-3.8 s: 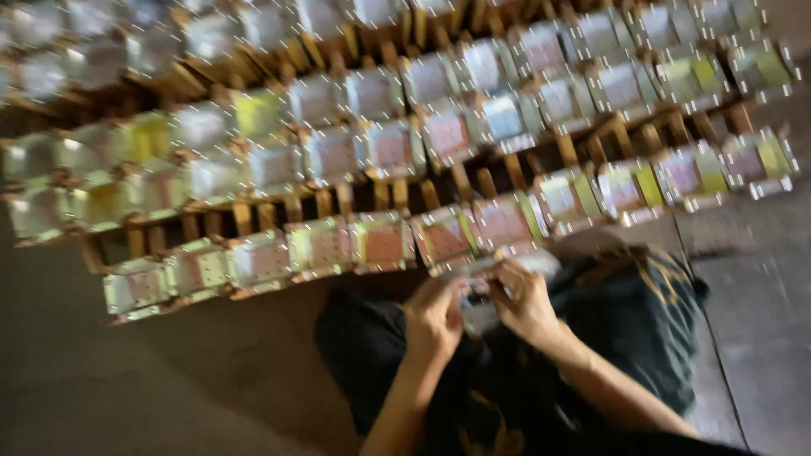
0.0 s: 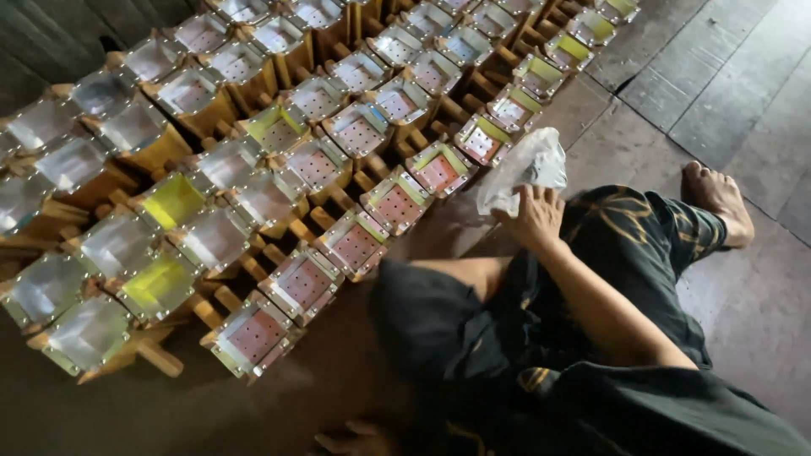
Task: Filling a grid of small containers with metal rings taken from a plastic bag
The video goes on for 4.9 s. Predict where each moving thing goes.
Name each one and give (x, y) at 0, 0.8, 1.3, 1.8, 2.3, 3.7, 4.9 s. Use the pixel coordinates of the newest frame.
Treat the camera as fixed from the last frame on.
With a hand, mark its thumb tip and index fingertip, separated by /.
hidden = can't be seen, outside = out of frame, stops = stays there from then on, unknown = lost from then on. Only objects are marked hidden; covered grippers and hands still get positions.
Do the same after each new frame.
white translucent plastic bag: (522, 175) (523, 180) (565, 195) (415, 294) (420, 281) (419, 278) (430, 252)
right hand: (495, 222)/(513, 197) (479, 216)/(476, 210) (554, 130)/(546, 142) (449, 292)/(444, 290) (471, 307)/(467, 294) (450, 283)/(438, 269) (442, 272)/(436, 258)

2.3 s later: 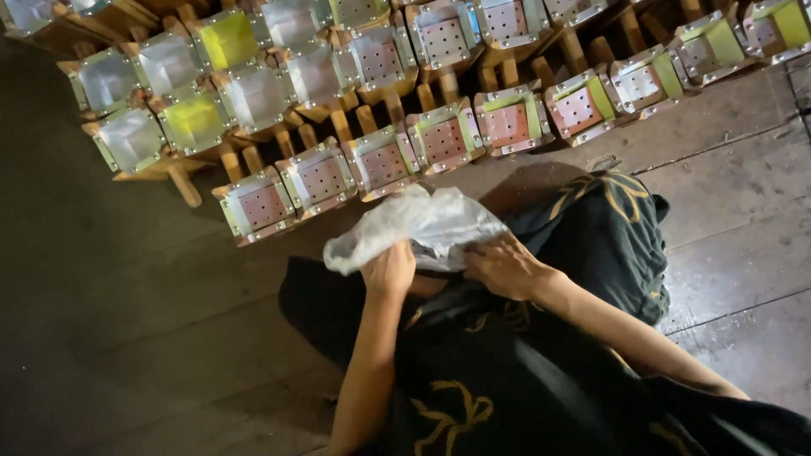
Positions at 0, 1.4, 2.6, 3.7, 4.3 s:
small clear square plate: hidden hidden (426, 227) (432, 224) (374, 169)
left hand: (407, 245)/(403, 244) (416, 247)/(409, 239) (416, 233)/(417, 228) (422, 227)/(424, 219) (354, 176)/(352, 163)
right hand: (460, 273)/(465, 259) (448, 243)/(445, 224) (432, 235)/(434, 218) (432, 226)/(427, 218) (438, 220)/(440, 194)

